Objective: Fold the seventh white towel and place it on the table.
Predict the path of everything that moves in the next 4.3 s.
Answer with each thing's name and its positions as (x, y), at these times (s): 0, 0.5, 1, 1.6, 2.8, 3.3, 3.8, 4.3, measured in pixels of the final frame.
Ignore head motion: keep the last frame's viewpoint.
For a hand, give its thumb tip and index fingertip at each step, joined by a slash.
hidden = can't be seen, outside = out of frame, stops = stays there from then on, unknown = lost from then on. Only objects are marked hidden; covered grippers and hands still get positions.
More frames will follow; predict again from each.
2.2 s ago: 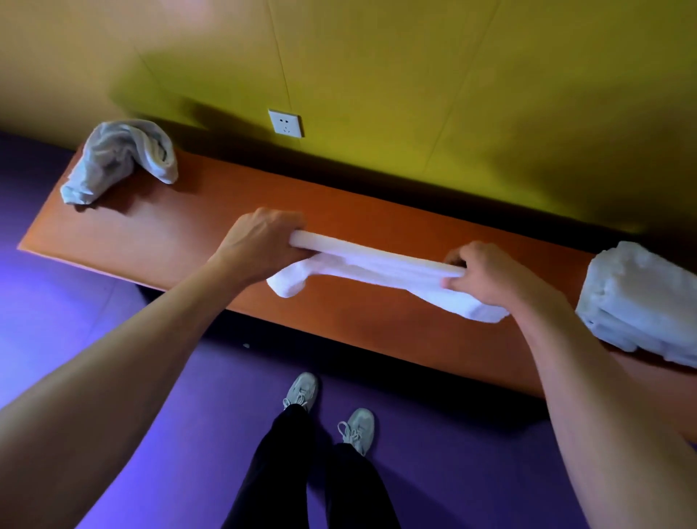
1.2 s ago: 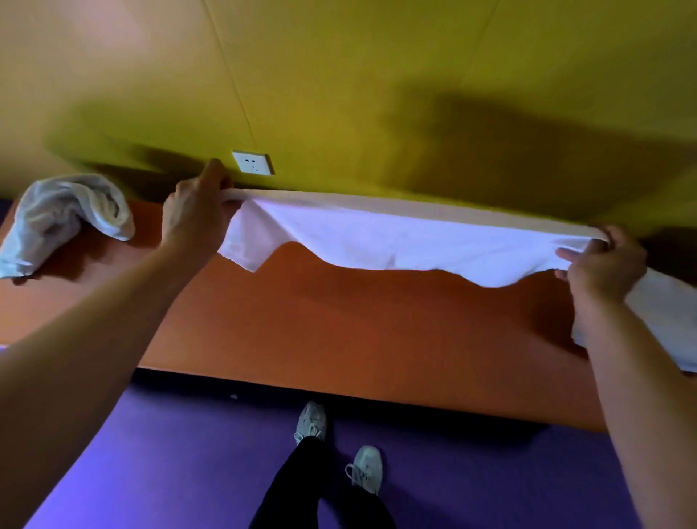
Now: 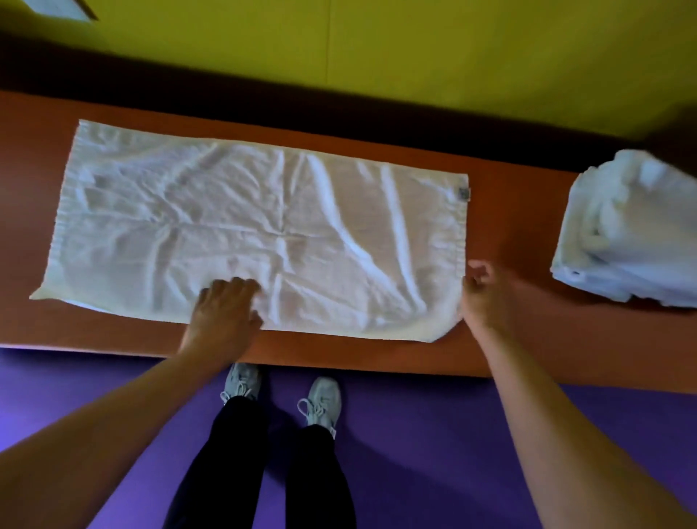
white hand towel: (261, 235) (268, 233) (269, 238) (137, 231) (161, 225) (154, 261) (124, 228) (165, 220)
left hand: (249, 321)/(250, 296) (399, 365)/(429, 327) (392, 321)/(381, 325) (124, 295)/(147, 324) (46, 288)/(45, 298) (29, 341)/(26, 346) outside (92, 216)/(84, 188)
right hand: (471, 278)/(471, 264) (452, 209)/(472, 205) (441, 176)/(441, 179) (177, 88)/(175, 90) (252, 308)/(281, 314) (260, 341)/(271, 328) (249, 219)/(248, 215) (253, 189)/(259, 164)

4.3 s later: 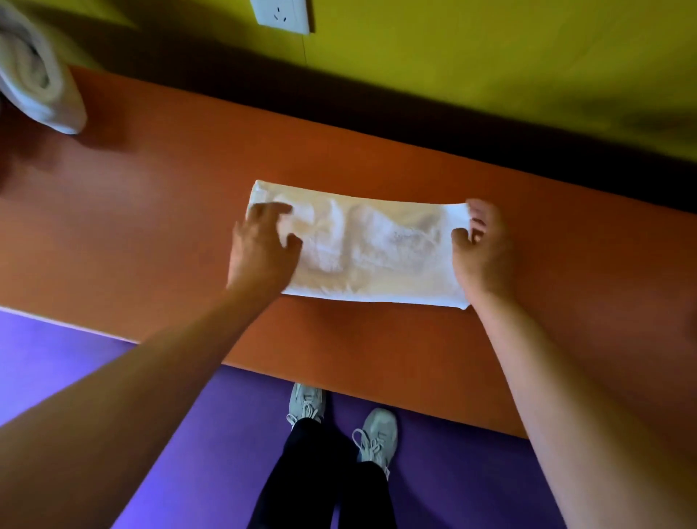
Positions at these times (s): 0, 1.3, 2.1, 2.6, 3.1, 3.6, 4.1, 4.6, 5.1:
white hand towel: (362, 249) (358, 275) (366, 327) (362, 323) (430, 352) outside outside outside outside
left hand: (293, 236)/(288, 206) (347, 386)/(357, 369) (322, 322)/(318, 299) (330, 335)/(306, 315) (385, 350)/(369, 310) outside outside outside outside
right hand: (463, 228)/(471, 200) (399, 393)/(404, 337) (406, 296)/(402, 298) (395, 327)/(418, 326) (485, 371)/(479, 371) outside outside outside outside

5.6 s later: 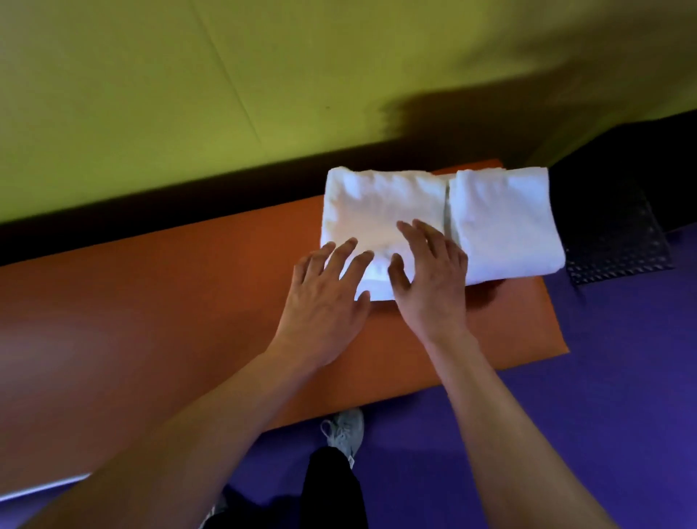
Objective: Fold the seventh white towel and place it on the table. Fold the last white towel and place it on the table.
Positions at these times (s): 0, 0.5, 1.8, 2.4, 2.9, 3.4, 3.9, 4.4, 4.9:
left hand: (361, 292)/(364, 255) (62, 395)/(59, 348) outside outside outside outside unknown
right hand: (400, 258)/(403, 225) (123, 345)/(124, 306) outside outside outside outside outside unknown

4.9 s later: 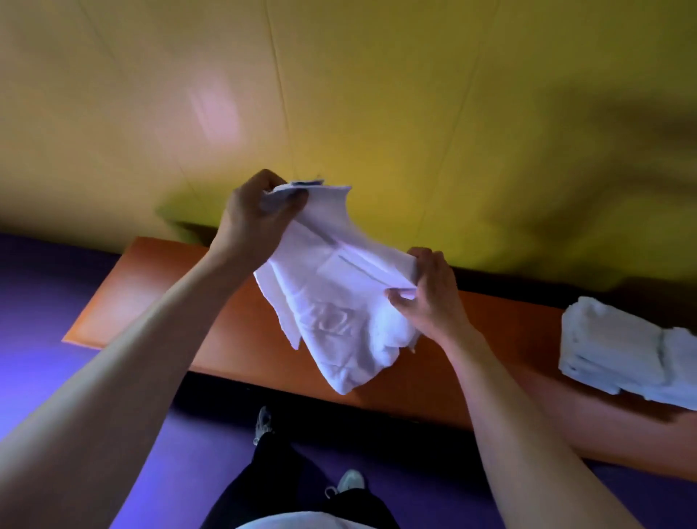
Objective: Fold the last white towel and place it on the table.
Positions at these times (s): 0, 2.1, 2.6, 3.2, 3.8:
white BORRMAN embossed towel: (338, 292) (366, 337) (371, 342) (364, 332) (361, 331)
left hand: (301, 194)/(285, 207) (238, 287)/(239, 293) unknown
right hand: (396, 293)/(408, 262) (472, 301)/(482, 303) (452, 286)/(462, 291) (425, 314)/(434, 299) (448, 329)/(452, 313)

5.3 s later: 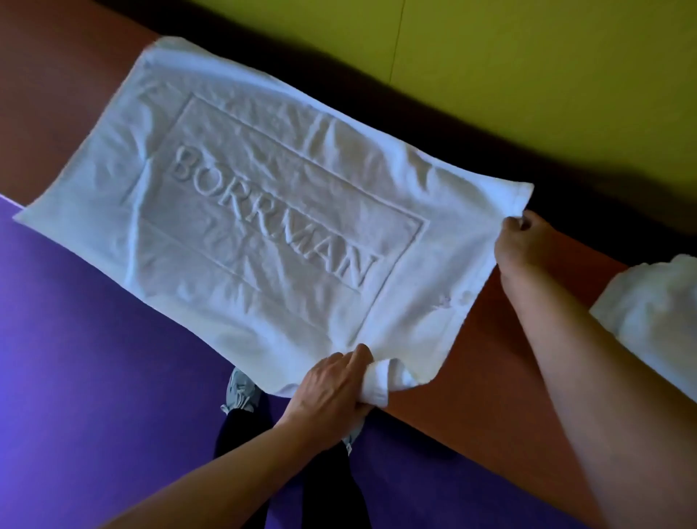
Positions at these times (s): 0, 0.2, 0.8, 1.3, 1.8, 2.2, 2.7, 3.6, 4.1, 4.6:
white BORRMAN embossed towel: (278, 224) (314, 253) (258, 244) (167, 205) (251, 221) (246, 214) (240, 234) (202, 197) (244, 188) (253, 195)
left hand: (374, 394)/(363, 367) (417, 436)/(398, 412) (218, 381)/(216, 402) (28, 275)/(33, 309) (101, 270)/(103, 287) (115, 265)/(118, 271) (93, 296)/(93, 293) (63, 176)/(64, 175) (156, 99)/(160, 113) (210, 174)/(211, 145)
right hand: (513, 216)/(510, 214) (574, 248)/(565, 258) (463, 107)/(448, 133) (237, 32)/(239, 61) (224, 110)/(240, 103) (287, 318)/(299, 329) (267, 379)/(271, 384) (323, 228)/(329, 230) (359, 153)/(358, 168) (269, 194)/(266, 174)

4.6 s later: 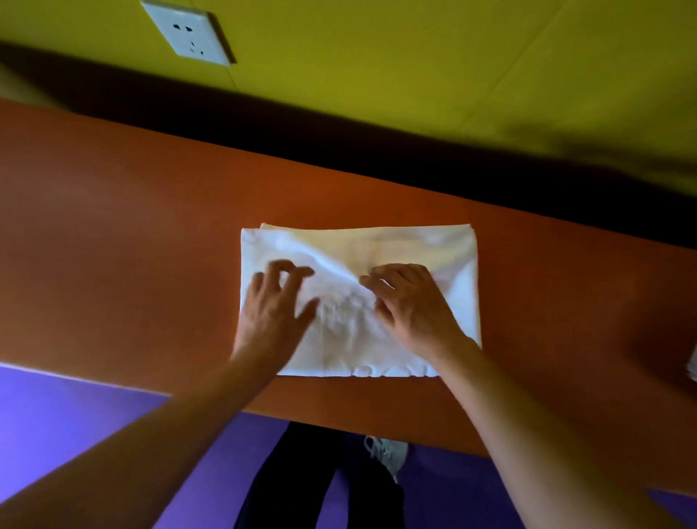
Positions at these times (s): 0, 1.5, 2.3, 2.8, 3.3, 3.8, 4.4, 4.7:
white BORRMAN embossed towel: (357, 301) (399, 300) (431, 370) (408, 319) (407, 329) (508, 388) outside outside
left hand: (315, 299)/(307, 268) (352, 423)/(367, 398) (353, 417)/(337, 421) (348, 275)/(335, 284) (347, 332)/(330, 318) (454, 371)/(433, 359) outside outside
right hand: (381, 299)/(367, 277) (441, 421)/(440, 368) (498, 392)/(505, 383) (465, 265)/(474, 257) (455, 334)/(471, 337) (567, 405)/(574, 398) outside outside

